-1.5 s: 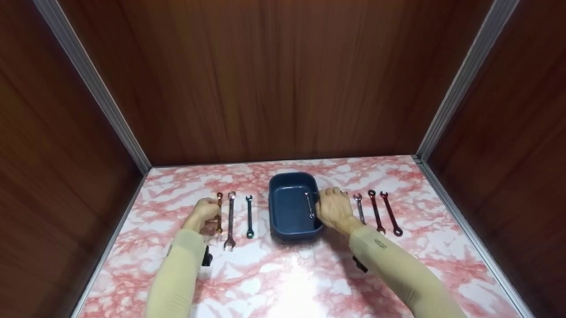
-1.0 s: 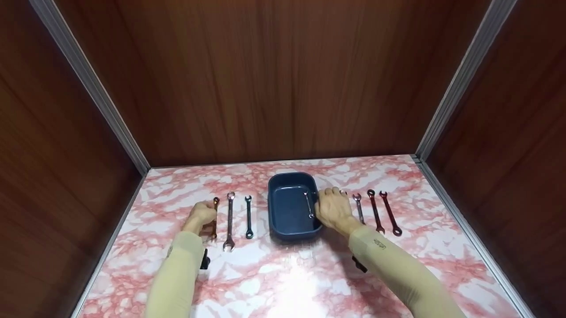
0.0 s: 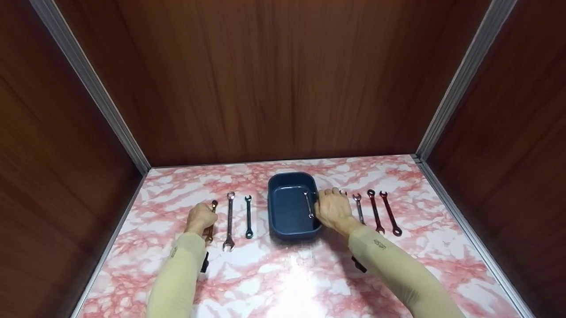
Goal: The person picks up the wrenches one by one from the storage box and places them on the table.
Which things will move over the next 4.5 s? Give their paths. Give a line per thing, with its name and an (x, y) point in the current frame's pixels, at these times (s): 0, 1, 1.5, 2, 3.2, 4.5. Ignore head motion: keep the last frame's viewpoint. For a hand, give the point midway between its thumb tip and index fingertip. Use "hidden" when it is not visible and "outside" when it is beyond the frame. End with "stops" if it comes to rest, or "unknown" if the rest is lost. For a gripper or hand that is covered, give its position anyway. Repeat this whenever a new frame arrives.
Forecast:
left hand: (217, 215) (220, 216) (225, 209) (234, 205) (255, 197) (288, 191)

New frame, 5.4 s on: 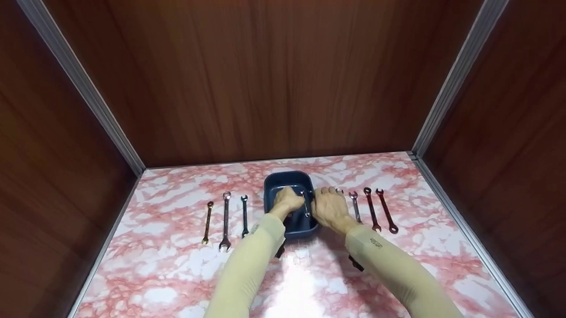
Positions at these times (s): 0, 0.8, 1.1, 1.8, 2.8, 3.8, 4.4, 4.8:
small silver combination wrench: (305, 205) (304, 201) hidden hidden (297, 200) (286, 194) (267, 191) (256, 192)
left hand: (304, 197) (308, 200) (310, 198) (306, 201) (301, 200) (290, 190) (273, 188) (261, 190)

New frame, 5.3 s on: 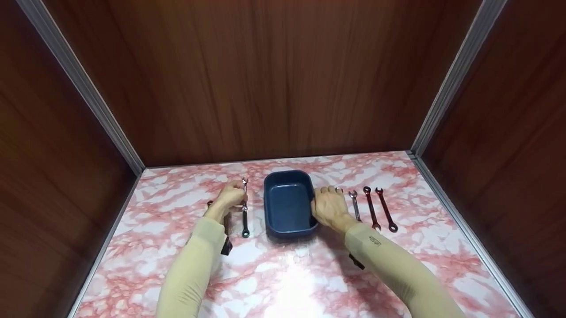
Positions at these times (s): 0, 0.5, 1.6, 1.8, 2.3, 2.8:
small silver combination wrench: (245, 194) (234, 199) (211, 208) (205, 210) (198, 217) (198, 220)
left hand: (250, 192) (239, 197) (217, 204) (211, 207) (204, 215) (202, 218)

